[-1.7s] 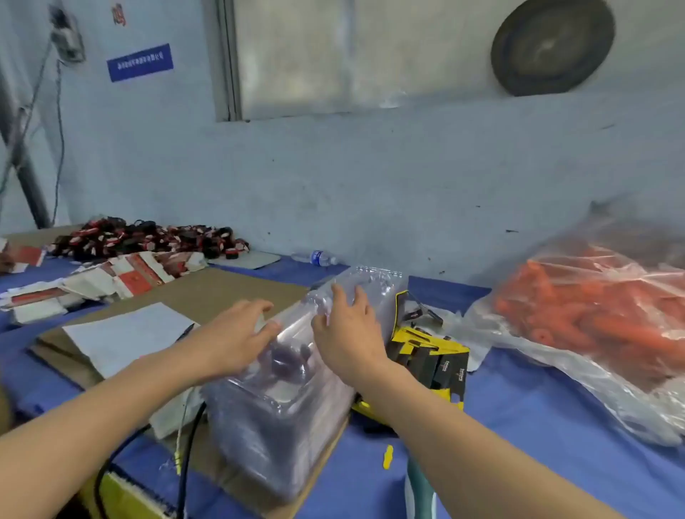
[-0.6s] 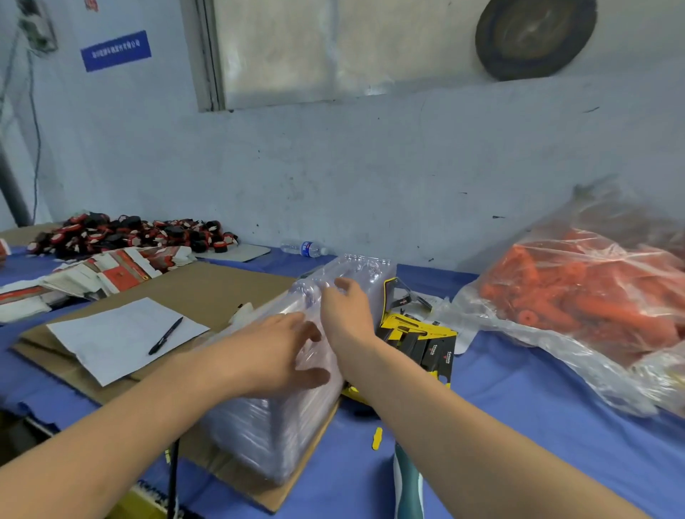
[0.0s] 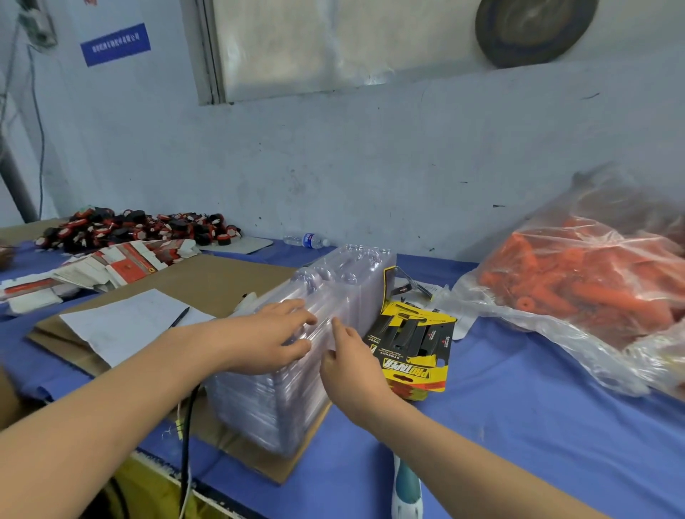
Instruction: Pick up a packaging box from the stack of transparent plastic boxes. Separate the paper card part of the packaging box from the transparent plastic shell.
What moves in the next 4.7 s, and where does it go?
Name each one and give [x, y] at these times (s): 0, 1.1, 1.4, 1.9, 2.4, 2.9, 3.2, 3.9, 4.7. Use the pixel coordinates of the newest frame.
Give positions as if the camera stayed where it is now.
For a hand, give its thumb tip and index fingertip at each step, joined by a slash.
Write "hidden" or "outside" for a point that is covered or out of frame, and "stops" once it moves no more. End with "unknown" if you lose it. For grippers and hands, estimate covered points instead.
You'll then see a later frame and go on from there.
clear plastic clamshell: [303, 297] [305, 290] [304, 247] [407, 114] outside outside outside stops
black and yellow insert card: [410, 345] [410, 345] [410, 345] [410, 345] [410, 345] [410, 345] [410, 345] [434, 349] [437, 344]
left hand: [314, 342]/[322, 316] [305, 316]/[312, 305] [260, 255]/[271, 238] [310, 71]/[287, 70] [589, 287]/[522, 303] [592, 390]/[567, 427] [471, 359]/[443, 336] [438, 355]/[411, 357] [443, 313]/[453, 334]
right hand: [328, 350]/[333, 311] [338, 359]/[330, 320] [331, 336]/[331, 309] [459, 109]/[491, 44] outside outside outside/[676, 418] [624, 443]/[600, 403] [435, 356]/[453, 330]

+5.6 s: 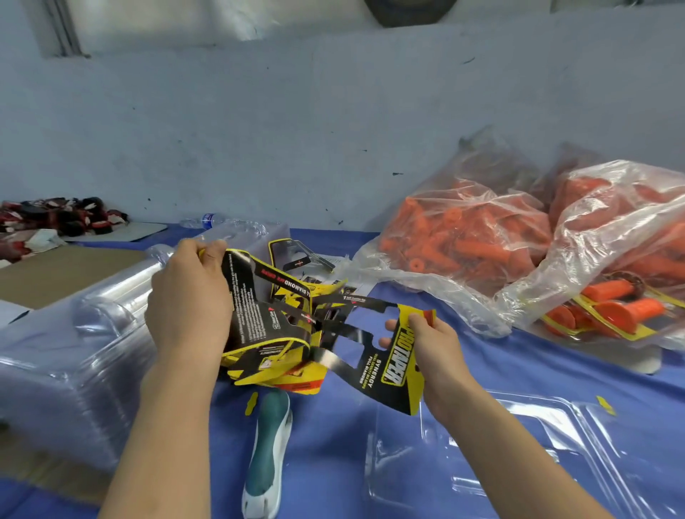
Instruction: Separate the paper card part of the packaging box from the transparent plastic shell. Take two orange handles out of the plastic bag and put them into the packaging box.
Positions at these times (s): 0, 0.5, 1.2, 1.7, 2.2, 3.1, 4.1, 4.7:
black and yellow insert card: [273, 310] [198, 292] [278, 264] [422, 353] [450, 437] [461, 436] stops
black and yellow insert card: [369, 351] [391, 355] [309, 316] stops
plastic bag of orange grips: [462, 233] [462, 233] [462, 233] [462, 233] [462, 233] [462, 233] [462, 233] [497, 228]
sealed pack of orange grips: [623, 305] [623, 305] [623, 305] [623, 305] [623, 305] [623, 305] [623, 305] [644, 301]
left hand: [211, 238]/[204, 255] [110, 220]/[116, 248] [251, 167]/[251, 202] [357, 273]/[354, 301] [410, 346]/[399, 365] [379, 369]/[394, 362] [461, 310]/[464, 319] [463, 245]/[471, 241]
right hand: [412, 319]/[398, 318] [438, 330]/[431, 323] [358, 337]/[355, 360] [529, 328]/[511, 340] [604, 375]/[579, 360] [531, 353]/[508, 340] [592, 331]/[571, 321] [566, 312]/[600, 276]

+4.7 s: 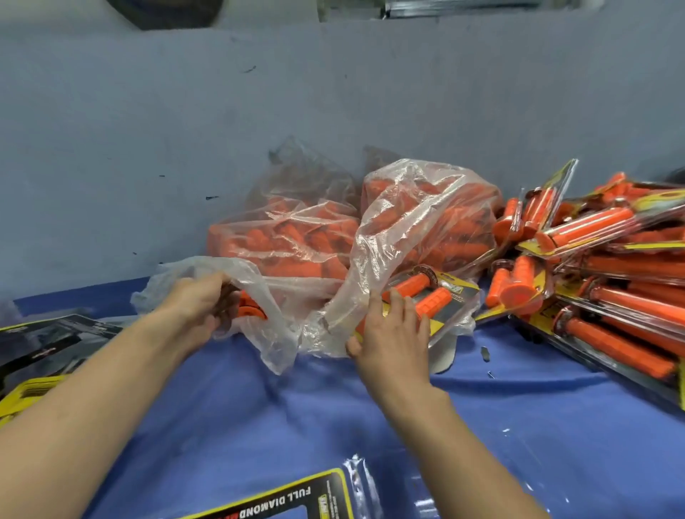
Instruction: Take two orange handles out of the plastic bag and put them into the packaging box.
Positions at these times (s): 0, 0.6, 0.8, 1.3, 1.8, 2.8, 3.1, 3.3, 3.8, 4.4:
plastic bag of orange grips: [278, 251] [259, 257] stops
plastic bag of orange grips: [426, 225] [426, 225] [415, 226] [412, 219] [393, 224] [448, 230] [429, 245] [417, 243] [415, 235] [435, 256]
sealed pack of orange grips: [423, 297] [460, 288] [464, 284] [451, 296] [545, 374] stops
left hand: [236, 282]/[239, 277] [294, 326]/[302, 339] [332, 339]/[322, 325] [319, 222]/[331, 243] [285, 175]/[300, 190] [359, 129]/[360, 170] [322, 179]/[313, 173] [433, 256]/[443, 265] [425, 280]/[421, 278] [293, 311]/[312, 295]
right hand: [355, 333]/[378, 283] [453, 327]/[437, 277] [472, 328]/[447, 279] [360, 339]/[372, 292] [443, 120]/[449, 131] [603, 55]/[573, 91] [535, 89]/[510, 136] [536, 94]/[498, 137] [520, 91]/[482, 131] [337, 288]/[337, 273]

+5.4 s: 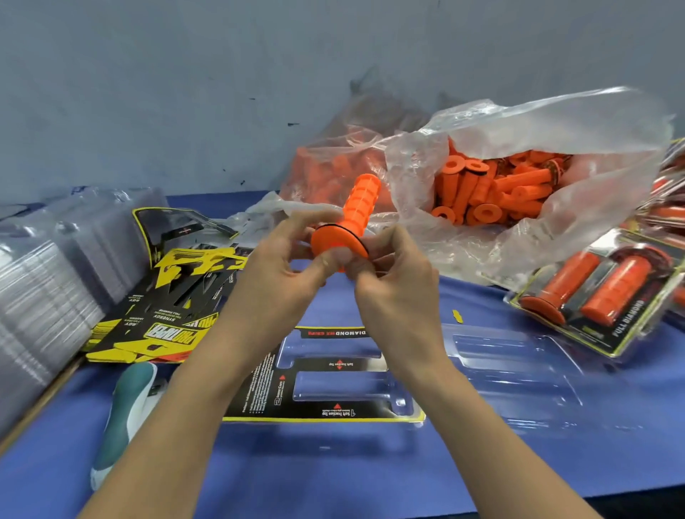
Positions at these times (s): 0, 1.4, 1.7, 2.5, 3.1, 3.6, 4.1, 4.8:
orange handle grip: [353, 219] [326, 298] [328, 319] [333, 344] [341, 341] stops
plastic bag of orange grips: [334, 171] [334, 171] [334, 171] [334, 171] [334, 171] [334, 171] [339, 190] [348, 200]
left hand: [346, 248]/[344, 224] [289, 275]/[286, 295] [287, 294]/[282, 320] [293, 312]/[278, 345] [277, 298]/[276, 301] [303, 256]/[306, 271] [321, 232]/[314, 229] [325, 208]/[329, 218]
right hand: [344, 252]/[355, 256] [353, 309]/[349, 283] [389, 295]/[381, 282] [380, 321]/[382, 300] [379, 316]/[381, 304] [373, 274]/[375, 262] [377, 263]/[376, 256] [376, 262]/[378, 251]

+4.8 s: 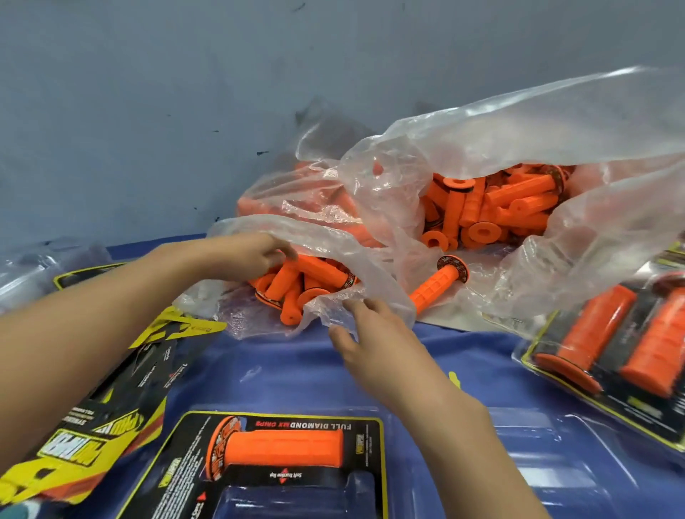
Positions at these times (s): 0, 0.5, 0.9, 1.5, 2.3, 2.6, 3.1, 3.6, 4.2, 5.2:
orange handle grip: [321, 272] [327, 282] [301, 302] [264, 501] [134, 489] outside outside outside [232, 440] [288, 407]
left hand: [282, 252]/[289, 263] [316, 282]/[312, 266] [315, 301]/[324, 256] [307, 432]/[287, 423] [277, 416]/[260, 408] [231, 405]/[247, 395] [263, 431]/[266, 369] [257, 452]/[282, 404] [215, 394]/[223, 359] [242, 428]/[204, 491]
right hand: [337, 323]/[344, 303] [325, 326]/[329, 310] [308, 306]/[319, 239] [363, 320]/[304, 349] [296, 393]/[278, 386] [308, 367]/[298, 347] [318, 368]/[289, 352] [337, 363]/[309, 362] [352, 349]/[343, 319] [368, 335]/[373, 313]

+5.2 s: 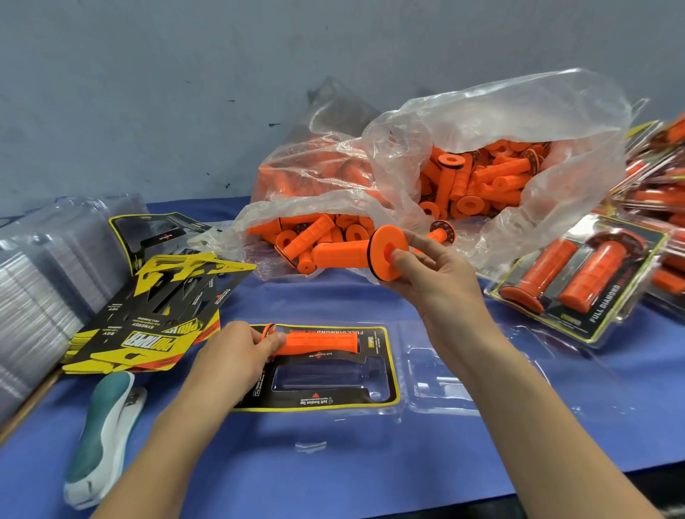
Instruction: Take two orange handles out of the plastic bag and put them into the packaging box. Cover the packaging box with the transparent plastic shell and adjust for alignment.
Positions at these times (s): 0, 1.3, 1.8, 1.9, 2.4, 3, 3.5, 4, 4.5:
clear plastic clamshell: [412, 369] [412, 369] [412, 369] [412, 369] [403, 364] [401, 365] [391, 372] [385, 353] [327, 346]
black and yellow insert card: [310, 368] [310, 368] [310, 368] [310, 368] [292, 369] [297, 368] [283, 370] [297, 369] [324, 369]
orange handle grip: [359, 254] [354, 369] [362, 386] [361, 389] [316, 411] stops
left hand: [283, 328]/[260, 364] [330, 375]/[344, 342] [340, 381]/[348, 362] [333, 361]/[341, 347] [213, 341]/[216, 343] [207, 352]/[208, 366] [193, 358]/[197, 362] [208, 362]/[210, 375] [239, 360]/[244, 378]
right hand: [387, 250]/[392, 233] [410, 279]/[395, 263] [415, 281]/[398, 264] [416, 282]/[398, 267] [388, 362]/[360, 360] [433, 403]/[416, 385] [420, 421]/[435, 382] [400, 415]/[401, 371] [393, 410]/[387, 400]

